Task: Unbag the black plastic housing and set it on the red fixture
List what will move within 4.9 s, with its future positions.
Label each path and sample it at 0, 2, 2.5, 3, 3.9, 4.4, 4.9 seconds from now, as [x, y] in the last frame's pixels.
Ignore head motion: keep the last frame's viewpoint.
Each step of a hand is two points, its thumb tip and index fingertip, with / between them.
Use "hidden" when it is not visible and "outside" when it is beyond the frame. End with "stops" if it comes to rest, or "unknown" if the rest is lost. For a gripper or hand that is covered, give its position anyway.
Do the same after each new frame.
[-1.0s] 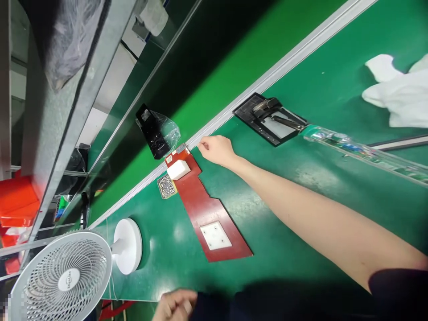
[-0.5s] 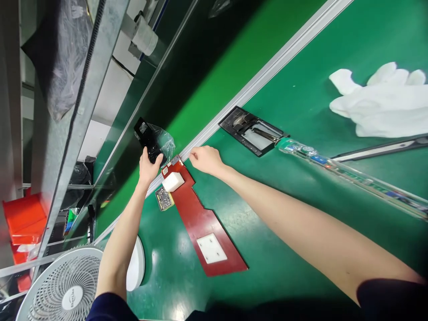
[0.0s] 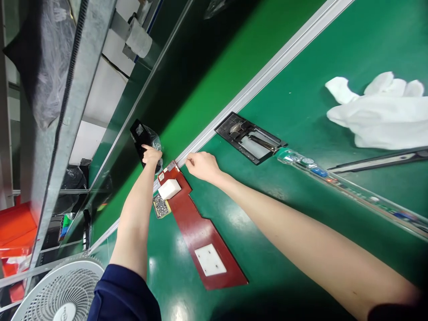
black plastic housing: [146, 145] [179, 280] [154, 275] [145, 281] hidden hidden [180, 206]
clear plastic bag: [154, 142] outside [163, 307] [152, 300] [125, 299] [121, 295] [121, 295]
left hand: [158, 154]/[141, 144] [144, 310]/[149, 306] [136, 255]/[140, 248] [143, 308]/[142, 293] outside/[175, 305] [169, 313]/[172, 298] [167, 290]/[159, 269]

